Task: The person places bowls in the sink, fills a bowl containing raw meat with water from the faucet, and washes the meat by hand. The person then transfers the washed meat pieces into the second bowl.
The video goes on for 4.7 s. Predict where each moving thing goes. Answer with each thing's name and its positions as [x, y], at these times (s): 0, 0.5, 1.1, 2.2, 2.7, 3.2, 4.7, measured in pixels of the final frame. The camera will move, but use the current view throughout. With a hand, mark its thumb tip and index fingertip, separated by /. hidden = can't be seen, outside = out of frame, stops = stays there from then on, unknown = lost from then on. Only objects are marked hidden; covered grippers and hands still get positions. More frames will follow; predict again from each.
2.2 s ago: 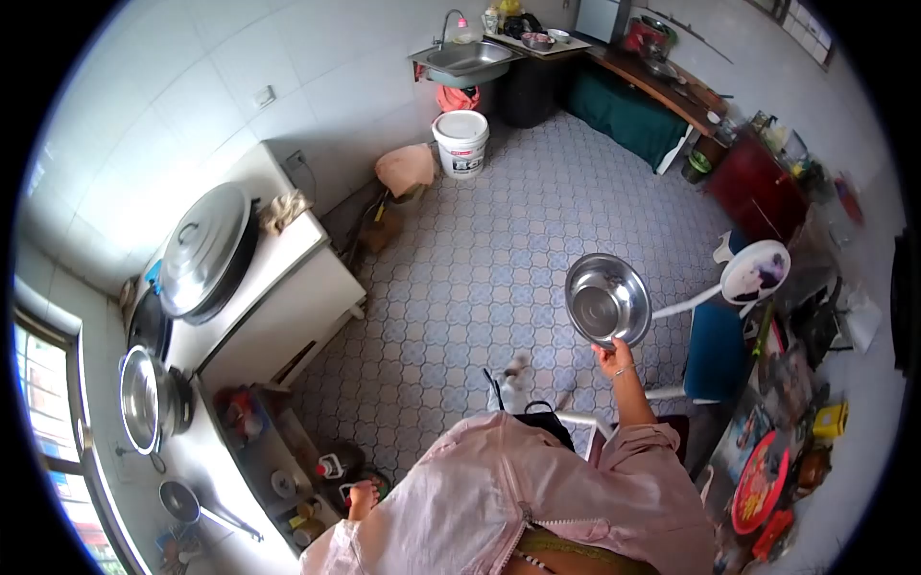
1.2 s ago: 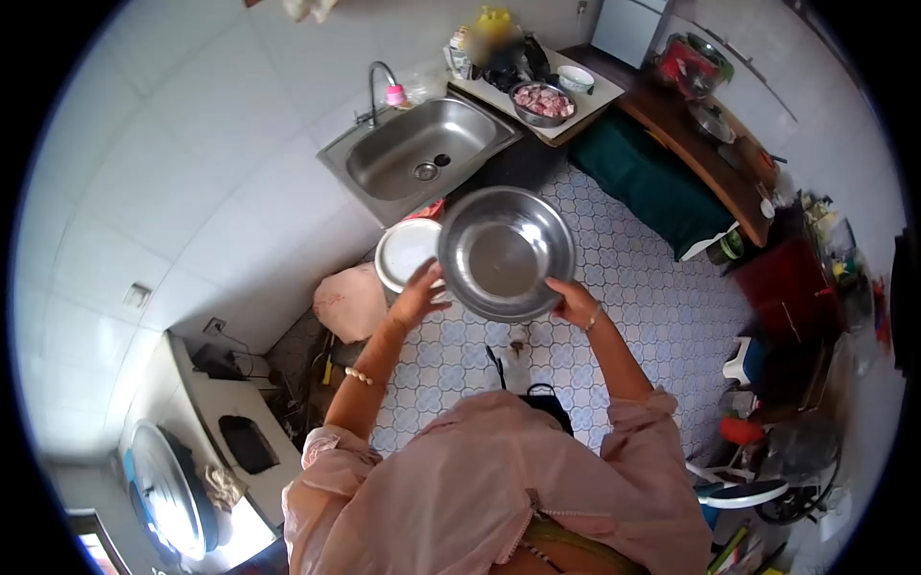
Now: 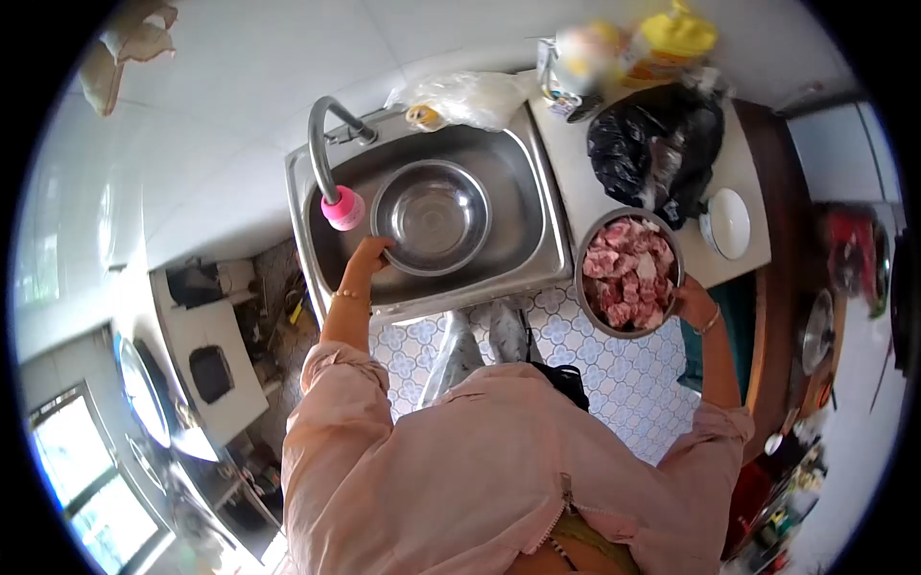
deep steel bowl: [629, 273] [630, 276] [541, 258] [445, 234] [445, 231] [509, 258] [415, 252]
pile of raw meat pieces: [627, 273] [628, 277] [544, 258] [410, 219] stops
left hand: [392, 239]/[394, 237] [531, 271]/[528, 249] [482, 264]/[475, 235] [431, 266]/[430, 265] [401, 248]/[411, 236] [333, 135]/[331, 126] [356, 216]/[365, 214]
right hand: [672, 287]/[661, 265] [673, 293]/[664, 269] [611, 265]/[604, 251] [448, 176]/[456, 179] [502, 218]/[494, 202] [578, 289]/[584, 247] [455, 247]/[446, 228]

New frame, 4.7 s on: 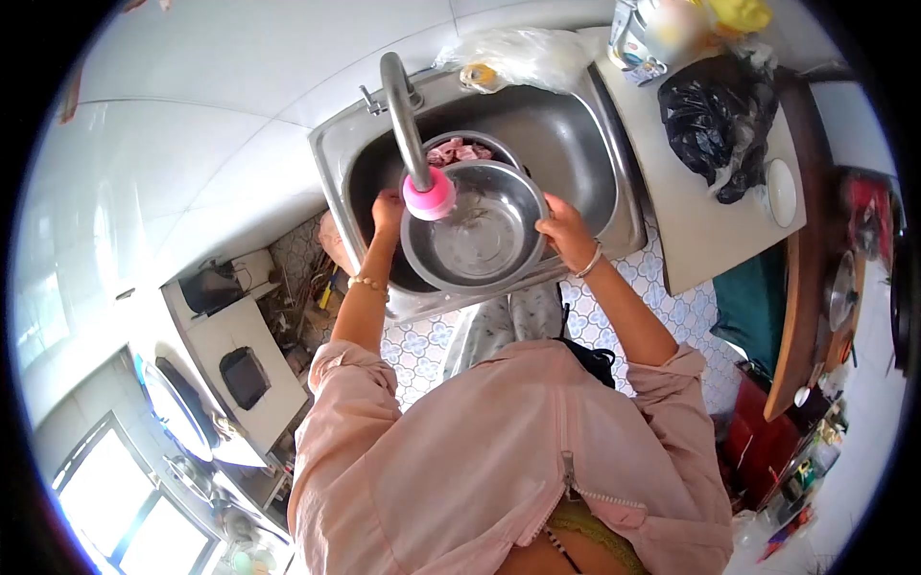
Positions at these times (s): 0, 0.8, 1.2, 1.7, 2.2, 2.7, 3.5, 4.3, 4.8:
shiny steel bowl: [469, 152] [469, 152] [469, 152] [469, 152] [469, 152] [469, 152] [469, 152] [469, 152] [462, 195]
deep steel bowl: [475, 224] [470, 216] [503, 210] [526, 200] [599, 226] [704, 264] [717, 249] stops
pile of raw meat pieces: [459, 152] [459, 152] [459, 152] [459, 152] [459, 152] [470, 192] stops
left hand: [392, 188]/[401, 185] [406, 223]/[408, 208] [467, 241]/[472, 240] [489, 242]/[498, 232] [467, 207]/[455, 181] [466, 206]/[466, 175] [395, 156]/[394, 146] [372, 127]/[379, 123] [468, 205]/[464, 175]
right hand: [539, 221]/[524, 200] [528, 208]/[516, 195] [504, 158]/[509, 171] [549, 158]/[544, 149] [651, 261]/[645, 227] [714, 317]/[723, 298] [751, 350]/[752, 332] [589, 229]/[585, 211] [519, 204]/[524, 196]

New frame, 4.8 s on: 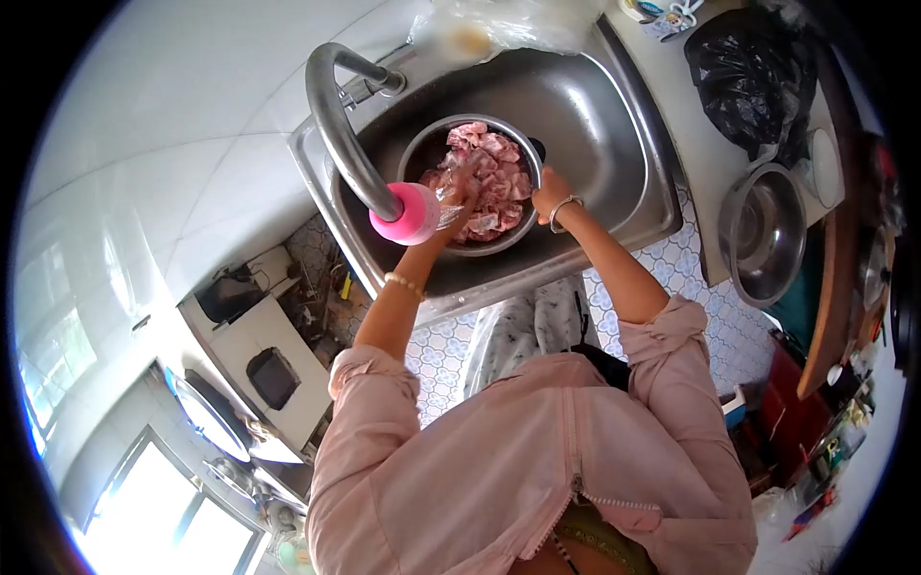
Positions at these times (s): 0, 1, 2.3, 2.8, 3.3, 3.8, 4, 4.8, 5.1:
left hand: [477, 196]/[468, 162] [463, 216]/[470, 187] [508, 197]/[510, 180] [517, 220]/[526, 185] [500, 177]/[494, 175] [504, 218]/[510, 187] [504, 195]/[502, 174] [487, 208]/[486, 174] [484, 215]/[486, 183]
right hand: [536, 189]/[542, 178] [538, 200]/[543, 188] [535, 202]/[539, 189] [534, 202]/[539, 188] [532, 198]/[538, 187] [534, 199]/[542, 186] [532, 198]/[540, 187] [520, 173]/[538, 161] [521, 178]/[540, 159]

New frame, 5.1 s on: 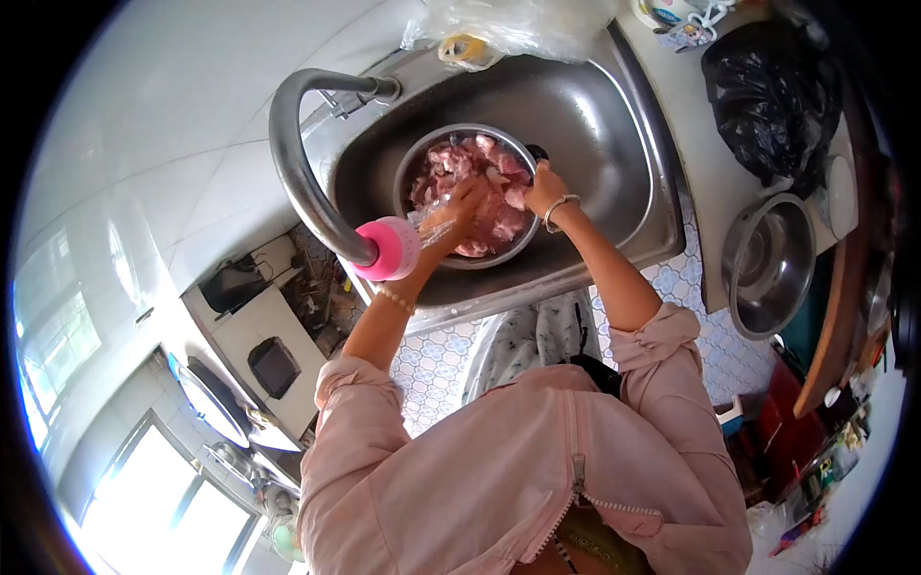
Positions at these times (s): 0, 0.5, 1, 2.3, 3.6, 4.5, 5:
left hand: [482, 227]/[486, 194] [487, 177]/[475, 158] [444, 211]/[438, 197] [463, 206]/[461, 188] [441, 237]/[430, 222] [450, 204]/[441, 178] [459, 208]/[448, 173]
right hand: [523, 189]/[543, 169] [528, 184]/[544, 166] [485, 179]/[491, 142] [478, 173]/[493, 160] [498, 182]/[498, 191] [488, 173]/[497, 164] [494, 195]/[499, 178]

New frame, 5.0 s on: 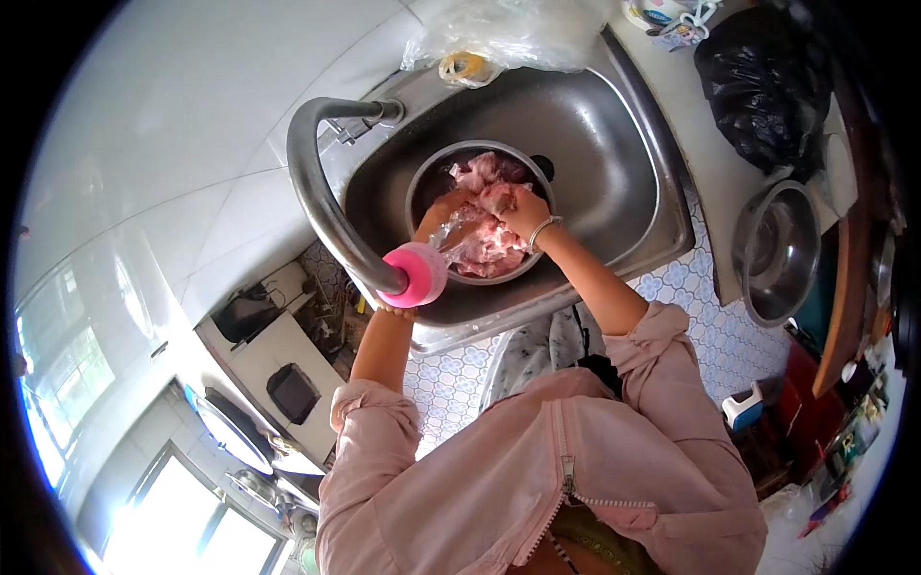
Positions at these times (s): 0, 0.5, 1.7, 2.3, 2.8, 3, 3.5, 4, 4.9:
deep steel bowl: [777, 253] [777, 253] [777, 253] [779, 257] [662, 199] [610, 186] [602, 171] stops
pile of raw meat pieces: [485, 214] [476, 198] [485, 221] [483, 215] [484, 214] [480, 220] [472, 213] [481, 215] [474, 224]
left hand: [468, 225]/[453, 191] [512, 252]/[494, 203] [500, 199]/[508, 189] [519, 256]/[531, 222] [477, 219]/[481, 205] [459, 227]/[463, 212] [511, 249]/[518, 210] [487, 226]/[490, 195] [329, 159]/[321, 139]
right hand: [500, 210]/[504, 192] [511, 210]/[515, 209] [704, 249]/[681, 231] [752, 287]/[743, 266] [677, 278]/[672, 260] [640, 249]/[631, 233] [635, 233]/[625, 217] stops

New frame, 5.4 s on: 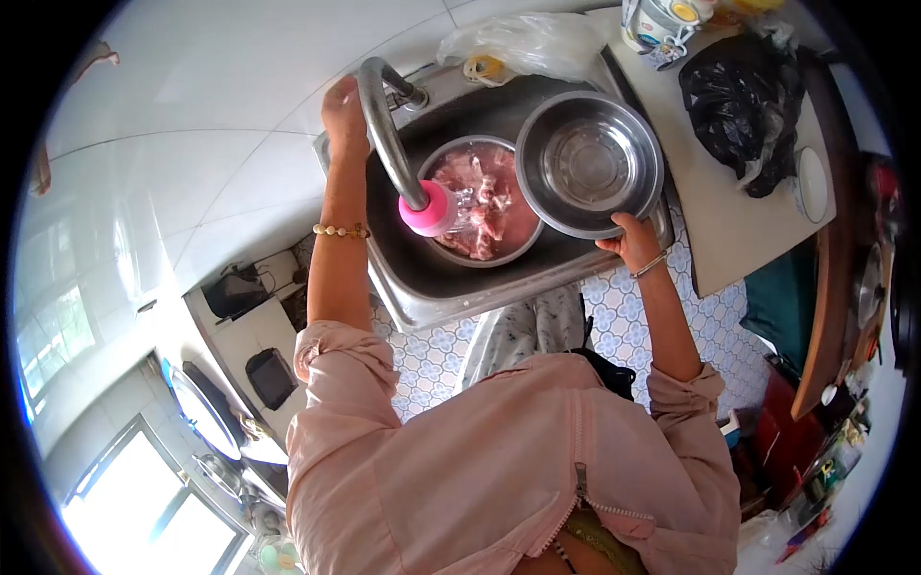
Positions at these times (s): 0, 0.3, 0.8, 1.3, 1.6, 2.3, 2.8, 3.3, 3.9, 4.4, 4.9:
deep steel bowl: [590, 164] [588, 165] [598, 163] [593, 165] [584, 164] [556, 155] [536, 177] [596, 176] [597, 182] [600, 182] [591, 181]
handful of raw meat pieces: hidden hidden hidden hidden hidden [452, 188] [550, 188] [572, 175] [570, 181] stops
metal faucet handle: [357, 92] [357, 93] [366, 100] [374, 106] stops
left hand: [359, 86]/[356, 79] [356, 85]/[364, 82] [478, 207]/[460, 167] [487, 214]/[501, 193] [488, 219]/[499, 203] [466, 206]/[471, 187] [551, 198]/[548, 169] [497, 214]/[508, 171] [500, 195]/[507, 182] [495, 199]/[491, 189] [467, 182]/[457, 161]
right hand: [616, 214]/[609, 204] [614, 214]/[608, 204] [623, 213]/[617, 202] [617, 214]/[616, 201] [609, 213]/[622, 186] [601, 206]/[629, 162] [577, 217]/[599, 178] [624, 227]/[629, 203] [627, 231]/[625, 215] [629, 231]/[624, 217] [621, 230]/[622, 208]

